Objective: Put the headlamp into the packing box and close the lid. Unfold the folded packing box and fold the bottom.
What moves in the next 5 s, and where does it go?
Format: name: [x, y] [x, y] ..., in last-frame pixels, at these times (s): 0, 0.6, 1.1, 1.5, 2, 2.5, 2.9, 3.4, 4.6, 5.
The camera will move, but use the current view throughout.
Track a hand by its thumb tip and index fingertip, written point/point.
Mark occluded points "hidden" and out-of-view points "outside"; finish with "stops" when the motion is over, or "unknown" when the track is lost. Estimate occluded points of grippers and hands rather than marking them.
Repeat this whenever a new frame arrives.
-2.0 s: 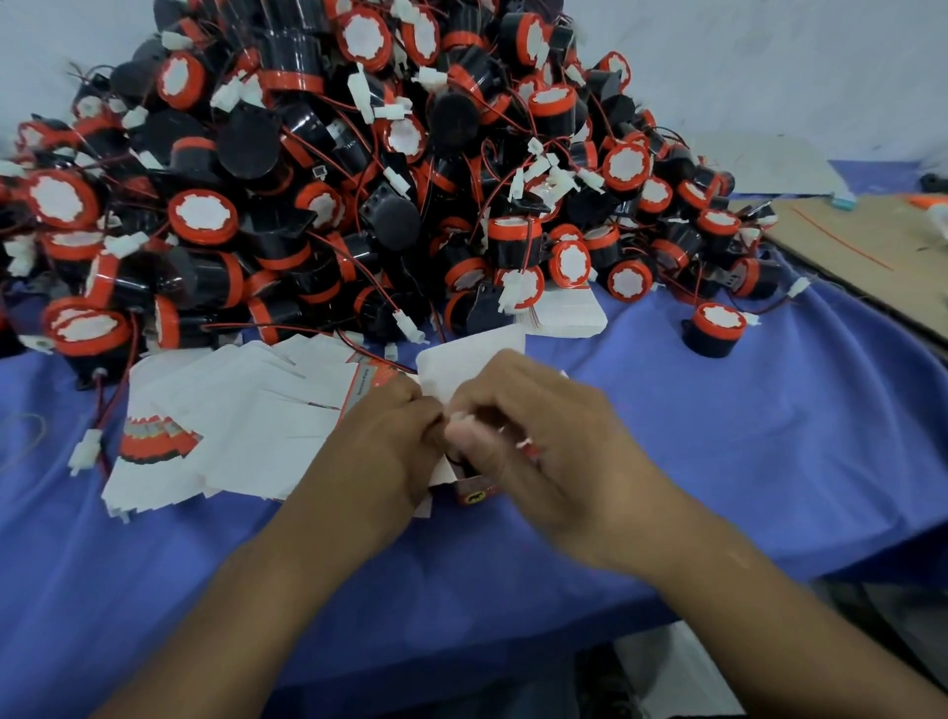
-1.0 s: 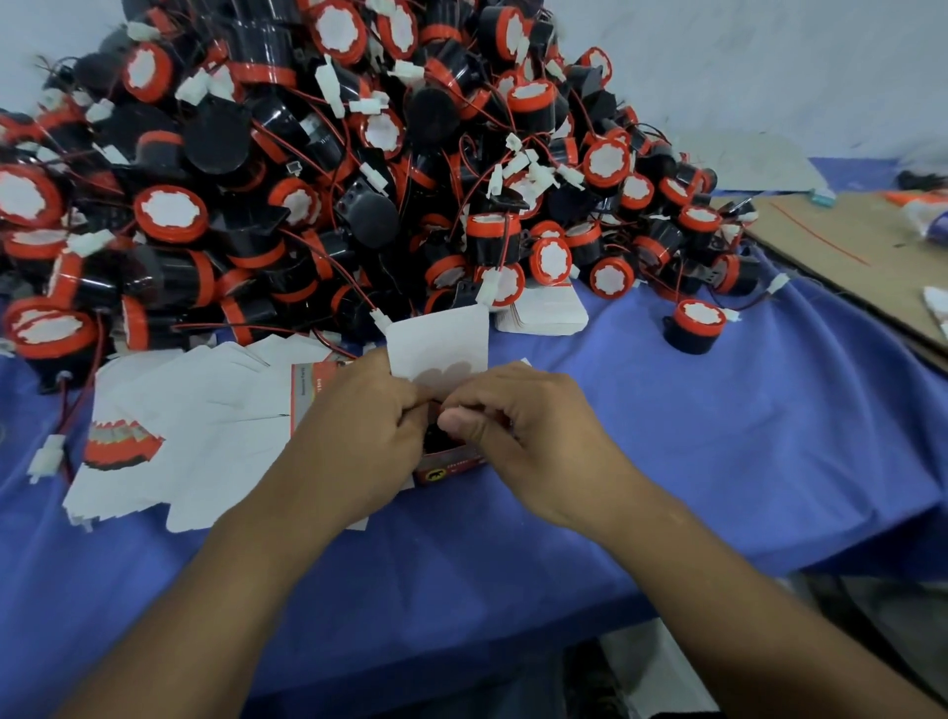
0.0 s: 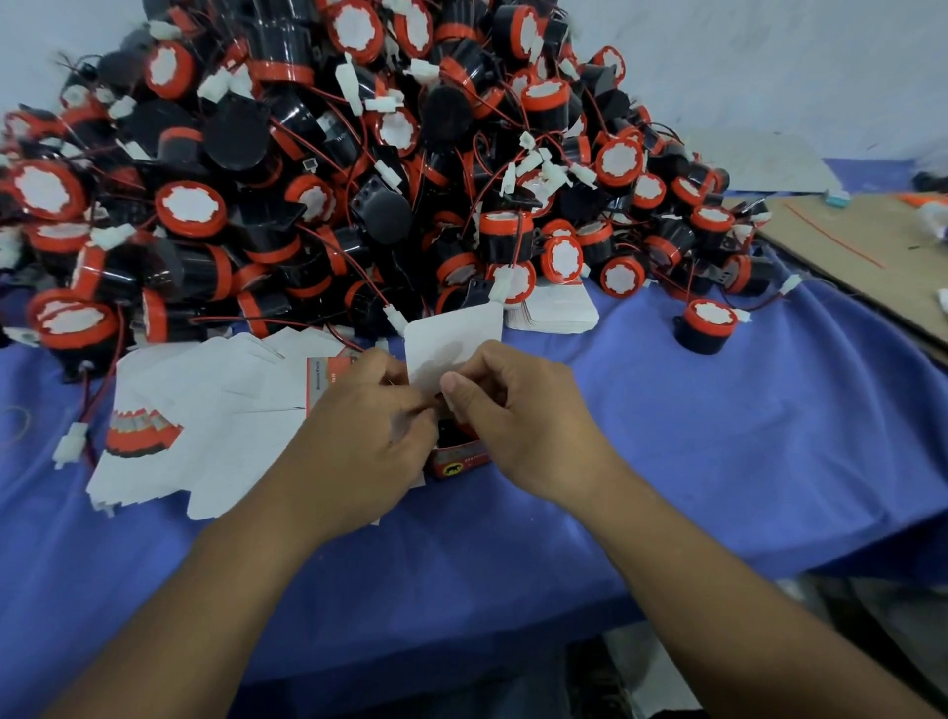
red and white packing box: [456, 422] [441, 418] [463, 418] [474, 419] [486, 425] [488, 427] [486, 426] [488, 435] [552, 418] hidden
black and red headlamp: [452, 426] hidden hidden hidden [496, 420] hidden hidden hidden hidden hidden
left hand: [436, 406]/[452, 423] [452, 439]/[399, 368] [458, 443]/[451, 392] [465, 437]/[454, 394] [452, 414]/[464, 394] [452, 437]/[476, 407] [473, 432]/[482, 385] [466, 411]/[481, 383] [455, 472]/[433, 381] unknown
right hand: [447, 376]/[459, 399] [424, 404]/[455, 431] [482, 425]/[458, 464] [464, 423]/[475, 420] [533, 386]/[537, 358] [504, 461]/[480, 396] [497, 432]/[475, 397] [510, 413]/[482, 386] [556, 441]/[545, 379] unknown

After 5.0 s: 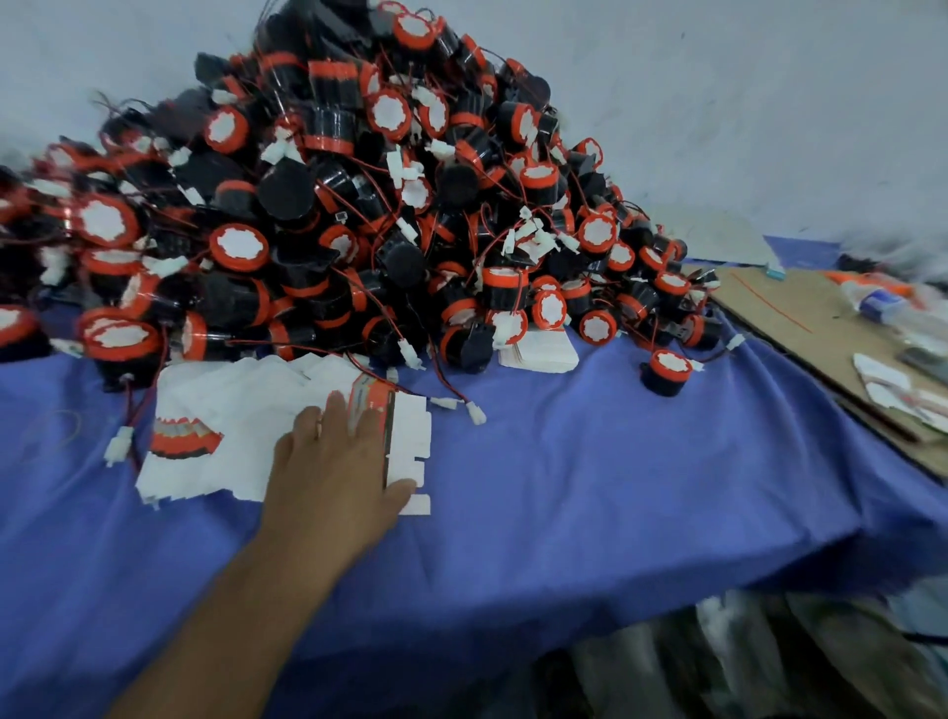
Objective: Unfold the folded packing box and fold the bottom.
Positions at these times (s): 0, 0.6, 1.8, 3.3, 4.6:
red and white packing box: hidden hidden [519, 380] [550, 419] [533, 414]

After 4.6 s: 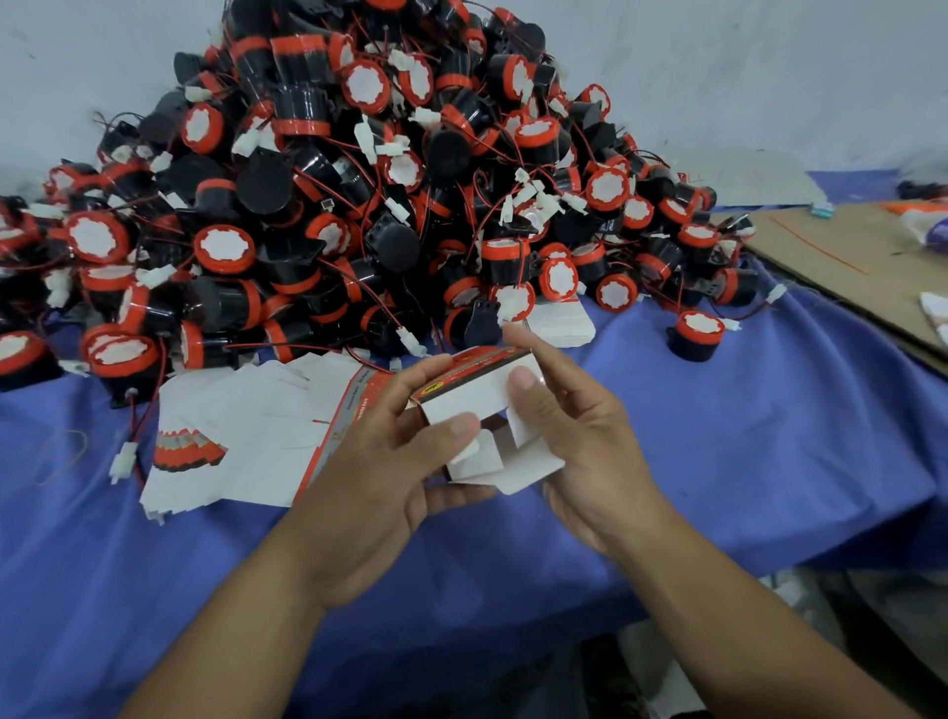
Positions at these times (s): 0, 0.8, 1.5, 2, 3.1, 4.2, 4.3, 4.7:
red and white packing box: [486, 412] [501, 395] [485, 453] [488, 457] [485, 456] stops
left hand: [482, 428]/[468, 359] [522, 457]/[478, 347] [526, 505]/[487, 378] [529, 504]/[475, 383] [519, 490]/[460, 387] [527, 486]/[458, 381] [528, 482]/[460, 377] [524, 479]/[463, 375]
right hand: [512, 376]/[494, 333] [515, 377]/[502, 334] [484, 425]/[466, 362] [478, 430]/[476, 341] [484, 435]/[478, 341] [488, 424]/[484, 429] [485, 419]/[482, 408] [486, 421]/[483, 345]

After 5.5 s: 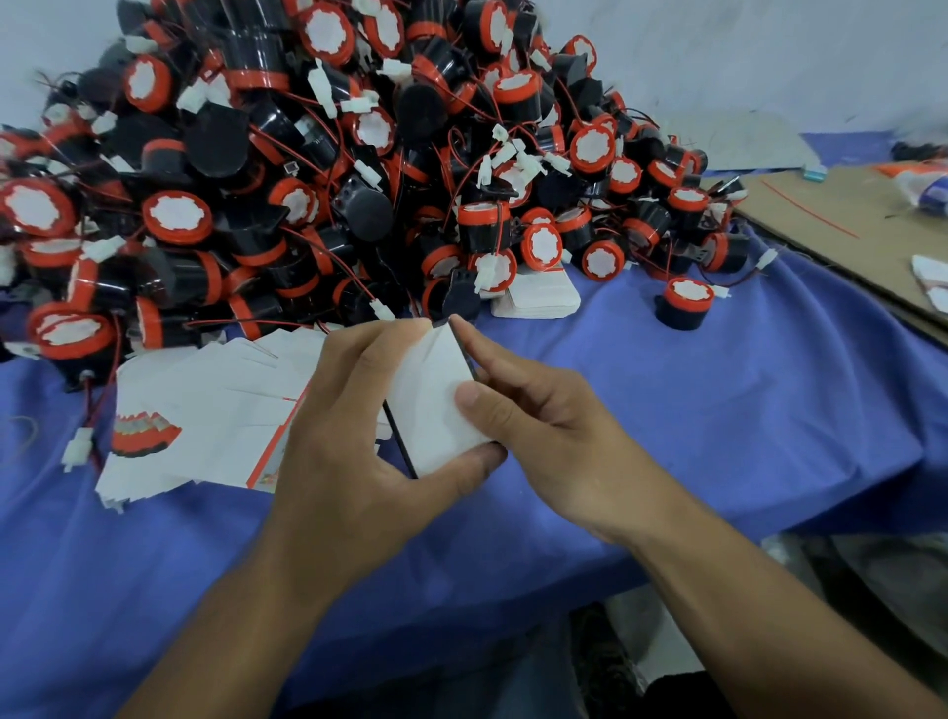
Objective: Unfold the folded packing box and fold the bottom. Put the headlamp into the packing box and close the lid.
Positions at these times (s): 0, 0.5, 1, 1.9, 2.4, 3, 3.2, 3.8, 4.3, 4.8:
black and red headlamp: [483, 227] [483, 227] [483, 227] [495, 220] [536, 260] [512, 261] [447, 347] [425, 390] [426, 384] [431, 379]
left hand: [495, 439]/[428, 329] [446, 467]/[415, 414] [440, 444]/[423, 408] [437, 453]/[397, 372] [437, 446]/[400, 368] [439, 454]/[405, 370] [443, 447]/[405, 373] [430, 473]/[408, 352] [423, 460]/[403, 358] [420, 457]/[408, 366]
right hand: [466, 387]/[450, 318] [474, 461]/[461, 421] [461, 441]/[490, 437] [475, 230]/[507, 196] [542, 254]/[526, 239] [493, 305]/[531, 217] [431, 387]/[439, 302] [405, 430]/[418, 371] [391, 413]/[424, 377] [393, 400]/[439, 382]

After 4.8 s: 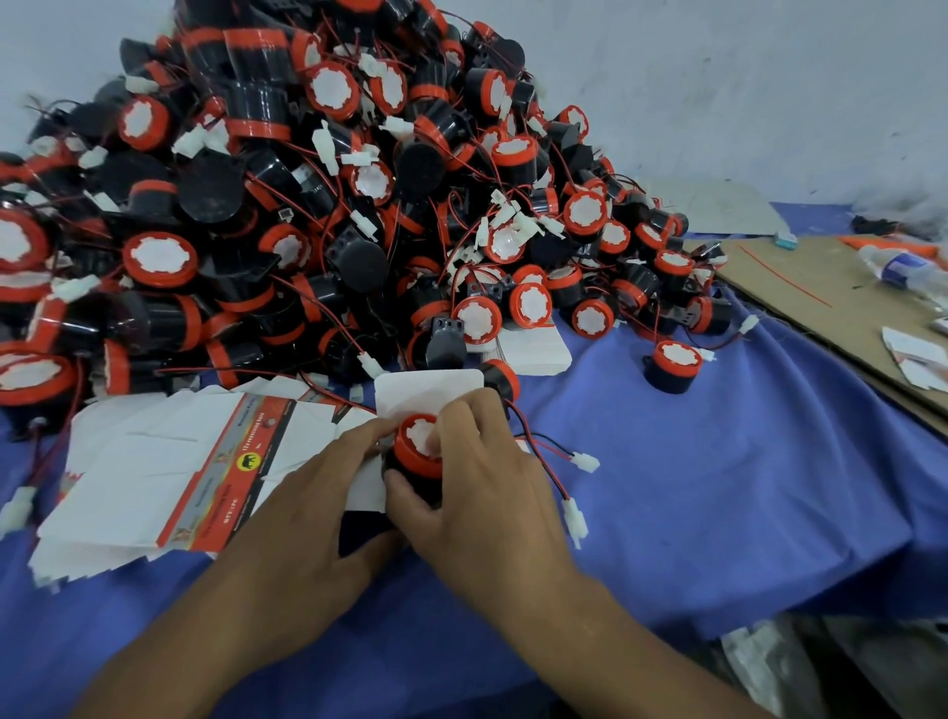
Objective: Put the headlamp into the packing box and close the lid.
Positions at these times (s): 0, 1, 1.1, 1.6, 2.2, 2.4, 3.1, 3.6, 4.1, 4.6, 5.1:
red and white packing box: [415, 474] [428, 462] [432, 464] [439, 463] [434, 461] [436, 465] [437, 467] [435, 469] [433, 465] [437, 459] [441, 463]
black and red headlamp: [421, 451] [416, 470] [417, 472] [419, 471] [422, 474] [422, 474] [423, 476] [423, 475] [429, 469] [439, 468] [437, 465]
left hand: [403, 530]/[396, 429] [414, 516]/[431, 447] [415, 523]/[428, 453] [430, 513]/[442, 447] [434, 516]/[439, 456] [433, 518]/[440, 461] [437, 516]/[439, 455] [438, 491]/[438, 448] [435, 486]/[411, 438] [426, 494]/[427, 484] [415, 469]/[421, 474]
right hand: [379, 470]/[430, 455] [446, 445]/[454, 462] [499, 424]/[487, 411] [550, 401]/[561, 420] [491, 460]/[486, 475] [499, 463]/[503, 483] [477, 478]/[487, 495] [471, 448]/[464, 449] [473, 458]/[459, 461] [459, 442]/[424, 425] [514, 394]/[513, 399]

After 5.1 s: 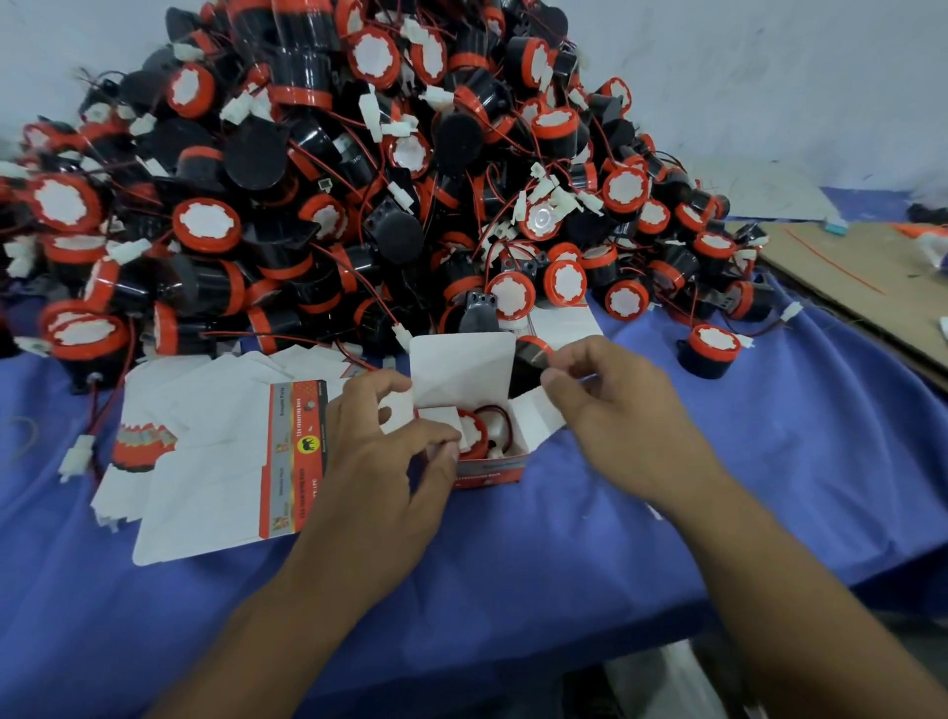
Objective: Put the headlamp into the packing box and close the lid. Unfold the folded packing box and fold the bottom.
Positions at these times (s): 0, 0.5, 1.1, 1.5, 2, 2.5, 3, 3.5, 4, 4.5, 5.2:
red and white packing box: [267, 463] [267, 463] [267, 463] [267, 463] [267, 463] [267, 463] hidden hidden hidden [341, 493] [375, 503]
left hand: [449, 436]/[454, 442] [452, 446]/[428, 356] [472, 464]/[459, 434] [459, 445]/[467, 408] [448, 481]/[442, 439] [457, 475]/[453, 415] unknown
right hand: [549, 368]/[547, 373] [506, 421]/[495, 376] [498, 463]/[482, 410] [502, 443]/[474, 408] [480, 464]/[459, 407] [471, 484]/[455, 401] unknown

